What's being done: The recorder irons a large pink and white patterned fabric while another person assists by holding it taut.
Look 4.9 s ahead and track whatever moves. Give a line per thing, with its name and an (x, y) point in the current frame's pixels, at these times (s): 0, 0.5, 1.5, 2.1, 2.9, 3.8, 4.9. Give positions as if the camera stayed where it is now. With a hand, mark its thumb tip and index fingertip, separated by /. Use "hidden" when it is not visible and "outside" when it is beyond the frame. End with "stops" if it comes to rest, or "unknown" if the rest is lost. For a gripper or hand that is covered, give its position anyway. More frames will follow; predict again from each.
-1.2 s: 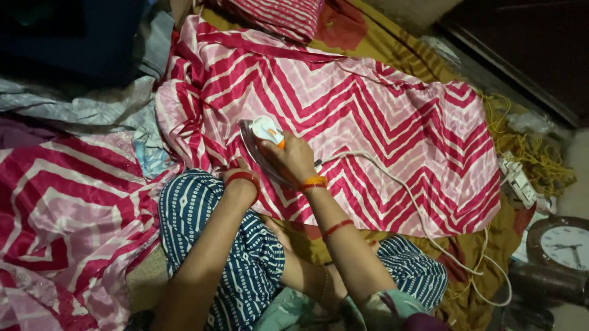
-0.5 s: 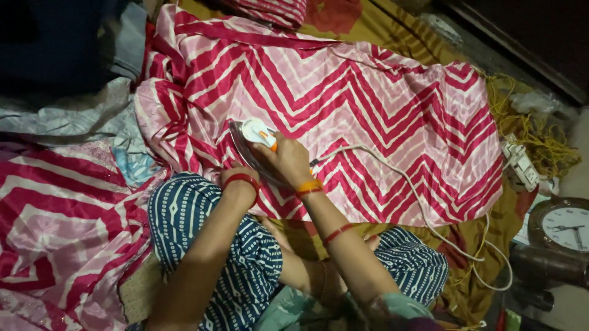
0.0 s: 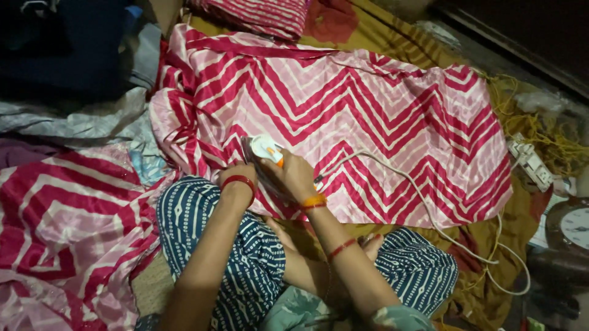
white and orange electric iron: (272, 166) (268, 152) (274, 163) (283, 167) (301, 158) (311, 155) (330, 155)
left hand: (251, 176)/(249, 169) (252, 175)/(248, 175) (258, 182)/(253, 175) (259, 176)/(254, 164) (259, 183)/(258, 173) (263, 185)/(269, 162) (267, 190)/(270, 164)
right hand: (263, 161)/(281, 157) (259, 148)/(279, 147) (264, 157)/(283, 155) (275, 161)/(292, 158) (293, 149)/(310, 151) (305, 148)/(318, 147) (324, 145)/(341, 148)

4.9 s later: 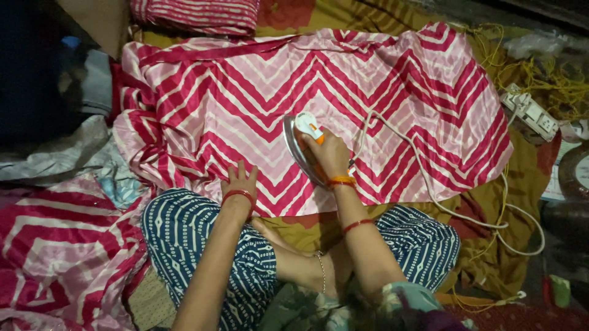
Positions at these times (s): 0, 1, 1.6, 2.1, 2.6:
white and orange electric iron: (310, 146) (321, 145) (320, 173) (318, 153) (312, 174)
right hand: (302, 137)/(322, 137) (314, 135)/(332, 138) (314, 168)/(330, 165) (312, 143)/(330, 145) (307, 165)/(325, 164)

